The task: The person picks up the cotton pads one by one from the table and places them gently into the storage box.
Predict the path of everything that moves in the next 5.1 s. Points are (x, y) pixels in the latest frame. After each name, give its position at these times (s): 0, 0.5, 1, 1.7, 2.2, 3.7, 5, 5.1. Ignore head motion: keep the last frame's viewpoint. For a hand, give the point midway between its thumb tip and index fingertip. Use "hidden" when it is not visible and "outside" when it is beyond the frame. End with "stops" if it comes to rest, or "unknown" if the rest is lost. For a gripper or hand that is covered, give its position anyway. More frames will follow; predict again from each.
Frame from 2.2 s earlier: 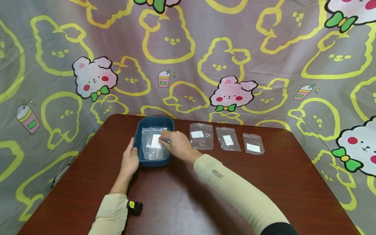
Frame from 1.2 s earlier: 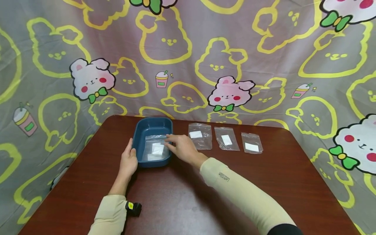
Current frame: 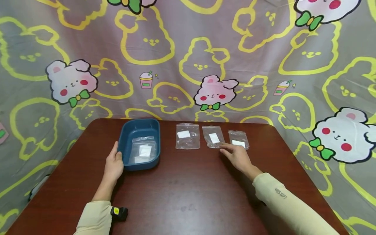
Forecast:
small clear bag with cotton pad: (239, 140) (239, 140) (239, 140) (238, 140) (238, 140) (238, 142) (240, 131) (240, 130)
right hand: (220, 148) (236, 144) (239, 138) (237, 141) (237, 142) (239, 144) (242, 133) (242, 132)

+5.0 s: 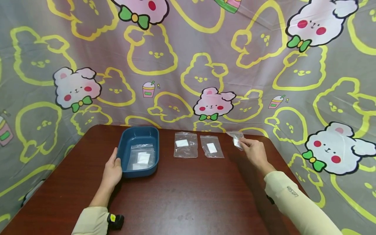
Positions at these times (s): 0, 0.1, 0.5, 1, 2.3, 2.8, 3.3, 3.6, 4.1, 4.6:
small clear bag with cotton pad: (237, 140) (237, 139) (233, 138) (222, 138) (163, 143) (140, 146) (138, 146) (137, 152) (143, 158) (143, 158)
right hand: (239, 142) (239, 141) (236, 140) (224, 140) (164, 146) (142, 150) (139, 150) (138, 150) (144, 150) (175, 149)

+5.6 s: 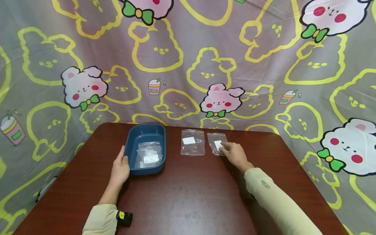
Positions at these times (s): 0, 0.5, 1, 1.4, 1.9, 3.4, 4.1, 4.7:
medium clear bag with cotton pad: (218, 144) (217, 143) (217, 143) (217, 143) (218, 143) (218, 142) (215, 137) (209, 137)

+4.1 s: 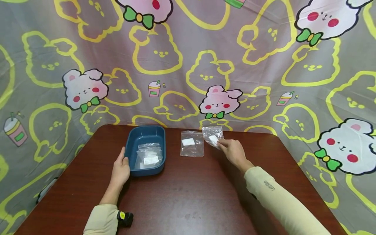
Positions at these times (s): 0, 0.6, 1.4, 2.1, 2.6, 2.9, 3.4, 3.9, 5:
medium clear bag with cotton pad: (213, 138) (208, 137) (192, 138) (161, 141) (148, 143) (145, 144) (144, 145) (146, 154) (147, 154)
right hand: (217, 144) (213, 145) (196, 146) (165, 148) (151, 150) (148, 151) (147, 152) (149, 153) (178, 149)

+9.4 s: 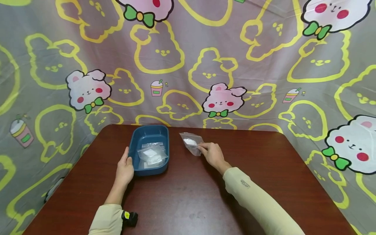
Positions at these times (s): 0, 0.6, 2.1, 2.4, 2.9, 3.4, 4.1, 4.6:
large clear bag with cotton pad: (192, 143) (190, 142) (169, 142) (156, 145) (147, 145) (149, 145) (150, 151) (153, 151)
right hand: (197, 146) (196, 146) (176, 145) (164, 146) (154, 146) (154, 145) (155, 146) (166, 148)

